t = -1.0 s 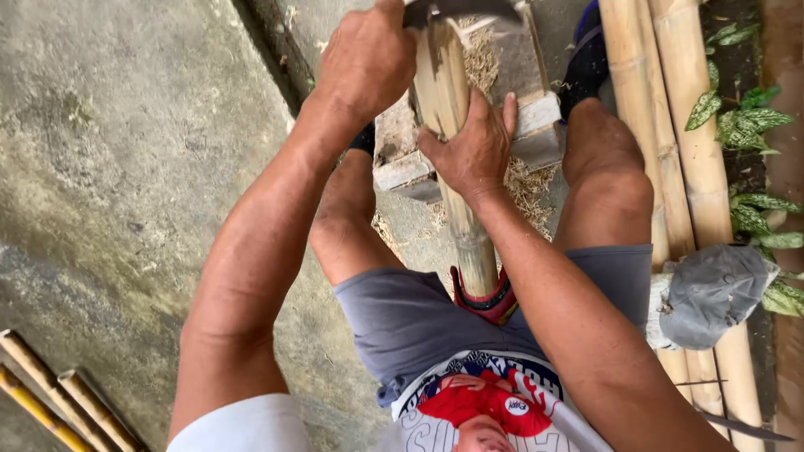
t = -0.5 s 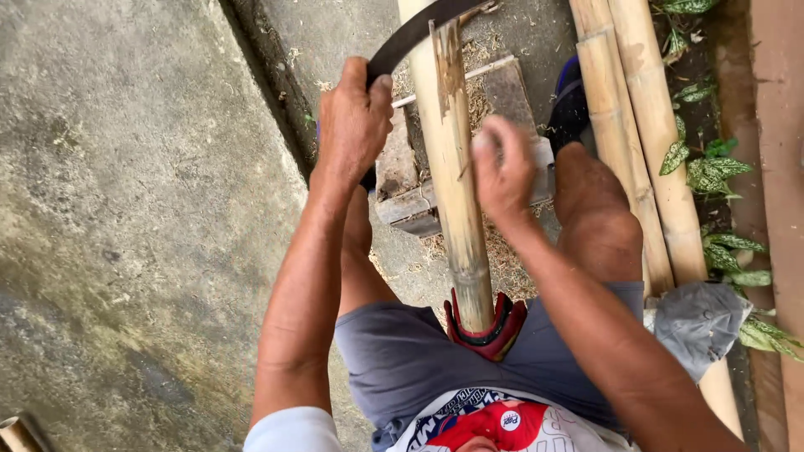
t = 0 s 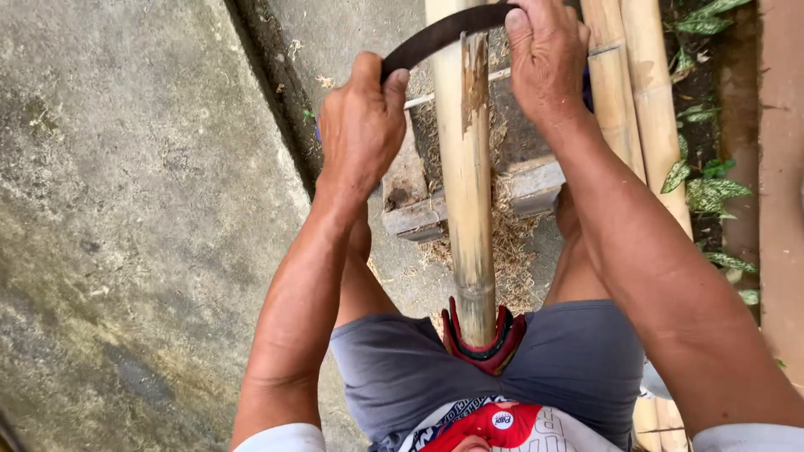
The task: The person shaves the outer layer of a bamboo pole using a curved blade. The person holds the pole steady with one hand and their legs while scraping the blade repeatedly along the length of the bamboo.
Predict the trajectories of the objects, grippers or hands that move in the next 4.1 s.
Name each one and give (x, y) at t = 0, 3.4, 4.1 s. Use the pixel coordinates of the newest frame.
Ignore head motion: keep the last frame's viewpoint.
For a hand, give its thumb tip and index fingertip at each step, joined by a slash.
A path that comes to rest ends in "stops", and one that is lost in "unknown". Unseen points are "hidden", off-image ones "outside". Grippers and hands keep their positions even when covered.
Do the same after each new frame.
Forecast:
curved blade: (442, 30) (427, 23) (430, 106)
left hand: (400, 65)/(385, 82) (390, 61)/(374, 77) (392, 122)/(382, 134)
right hand: (524, 7)/(521, 8) (526, 13)/(522, 0) (510, 82)/(512, 85)

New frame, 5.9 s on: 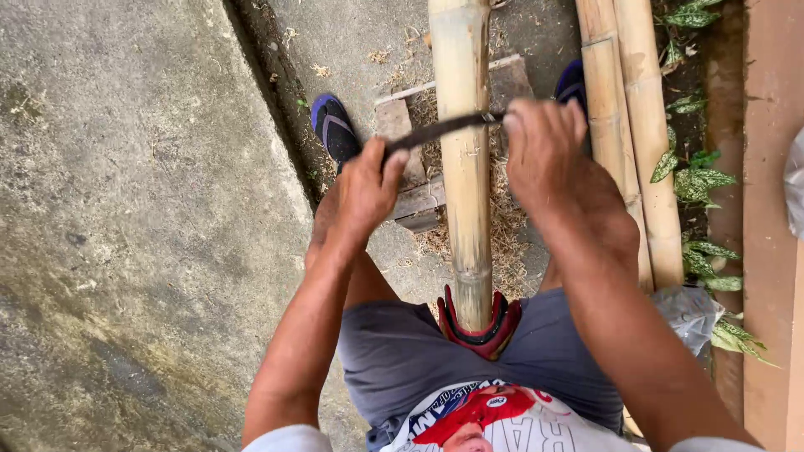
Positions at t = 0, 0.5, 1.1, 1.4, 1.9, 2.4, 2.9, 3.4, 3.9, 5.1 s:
curved blade: (440, 128) (443, 63) (447, 48) (444, 25) (449, 80) (457, 14) (470, 83) (456, 52) (446, 41) (459, 48)
left hand: (401, 140)/(394, 153) (407, 88)/(393, 101) (408, 90)/(396, 112) (407, 65)/(396, 85) (419, 118)/(404, 134) (436, 56)/(416, 65) (442, 110)/(424, 121) (413, 82)/(401, 101) (412, 82)/(400, 98) (431, 83)/(419, 96)
right hand: (513, 100)/(512, 99) (512, 30)/(508, 22) (513, 26)/(501, 25) (513, 5)/(506, 8) (507, 50)/(501, 47) outside (531, 53)/(520, 52) (530, 15)/(522, 12) (523, 11)/(523, 3) (508, 26)/(509, 25)

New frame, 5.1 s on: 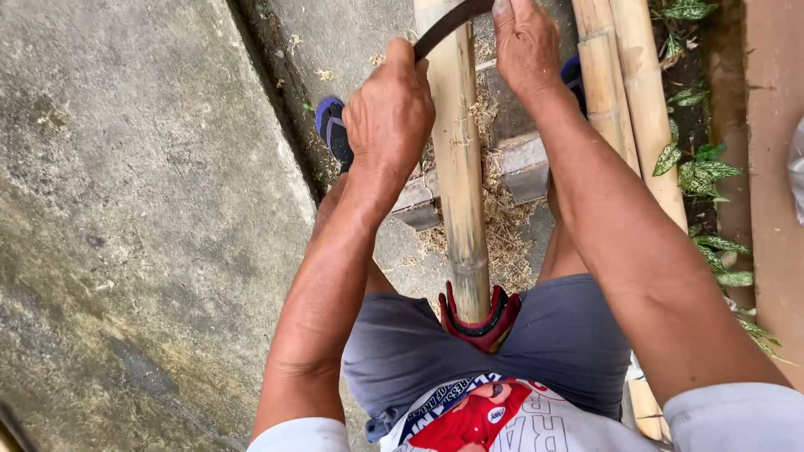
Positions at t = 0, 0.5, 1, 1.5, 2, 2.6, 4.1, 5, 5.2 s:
curved blade: (447, 23) (436, 27) (436, 26) (441, 147) (367, 140) (457, 93) (400, 49) (407, 61) (434, 63)
left hand: (417, 58)/(405, 72) (404, 63)/(391, 82) (406, 58)/(390, 73) (406, 174)/(395, 174) (360, 195)/(366, 202) (406, 96)/(397, 104) (404, 67)/(390, 67) (406, 88)/(396, 97) (414, 88)/(395, 95)

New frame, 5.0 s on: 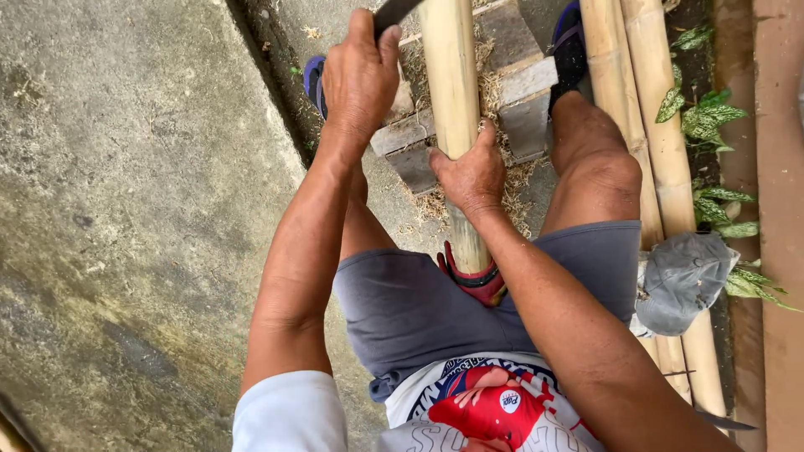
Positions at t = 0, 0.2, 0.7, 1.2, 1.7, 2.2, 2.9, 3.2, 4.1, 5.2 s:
curved blade: (396, 9) (424, 10) (417, 17) (459, 32) (352, 40) (338, 66) (326, 113) (345, 136) (337, 141) (352, 107)
thick bamboo pole: (455, 100) (452, 96) (454, 101) (454, 105) (466, 81) (454, 86) (453, 119) (460, 131) (462, 160) (447, 76)
left hand: (396, 39)/(386, 51) (404, 38)/(384, 48) (409, 51)/(401, 65) (418, 55)/(408, 67) (361, 98)/(366, 108) (344, 131)/(351, 134) (338, 160)/(346, 164) (356, 187)/(360, 189) (351, 204)/(352, 205) (360, 164)/(362, 166)
right hand: (432, 152)/(484, 119) (431, 153)/(485, 119) (433, 152)/(482, 121) (437, 151)/(478, 120) (449, 114)/(498, 90) outside (462, 87)/(497, 35) (467, 177)/(516, 138) (456, 203)/(474, 162) (468, 201)/(444, 188)

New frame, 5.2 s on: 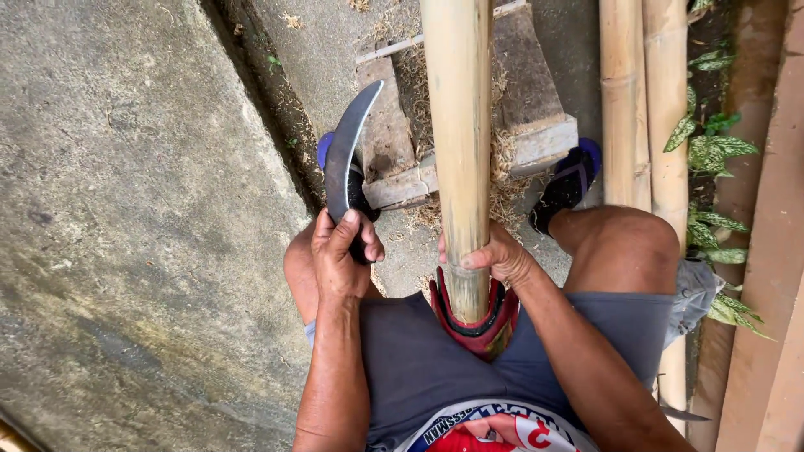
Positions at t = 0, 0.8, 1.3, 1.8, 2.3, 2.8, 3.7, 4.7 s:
curved blade: (344, 146) (354, 155) (330, 186) (510, 263) (497, 261) (512, 283) (508, 197) (494, 194)
thick bamboo pole: (461, 138) (460, 175) (470, 230) (461, 214) (459, 193) (453, 182) (468, 113) (465, 99)
left hand: (352, 212)/(353, 212) (355, 220)/(356, 221) (350, 236)/(347, 228) (464, 305)/(461, 282) (468, 302)/(464, 294) (481, 318)/(475, 315) (476, 248)/(471, 250) (475, 238)/(474, 241)
right hand: (470, 262)/(443, 234) (442, 246)/(487, 210) (636, 275)/(652, 266) (578, 174)/(587, 166) (571, 217)/(578, 210) (526, 185)/(531, 180) (539, 226)/(541, 223) (570, 275)/(568, 275)

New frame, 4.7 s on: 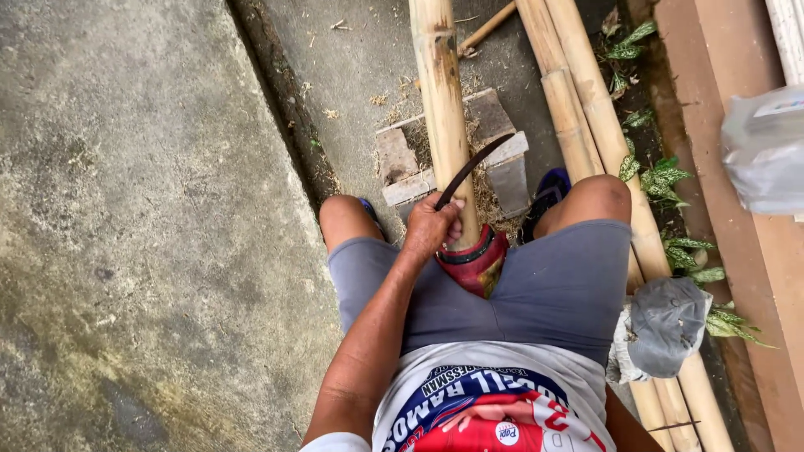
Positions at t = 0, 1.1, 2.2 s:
curved blade: (471, 164) (482, 142) (445, 53)
thick bamboo pole: (445, 113) (479, 121) (479, 121)
left hand: (462, 203)/(462, 208) (457, 164)/(457, 166) (429, 80)/(431, 85)
right hand: (566, 278)/(565, 280) (517, 131)/(517, 125) (493, 42)/(502, 51)

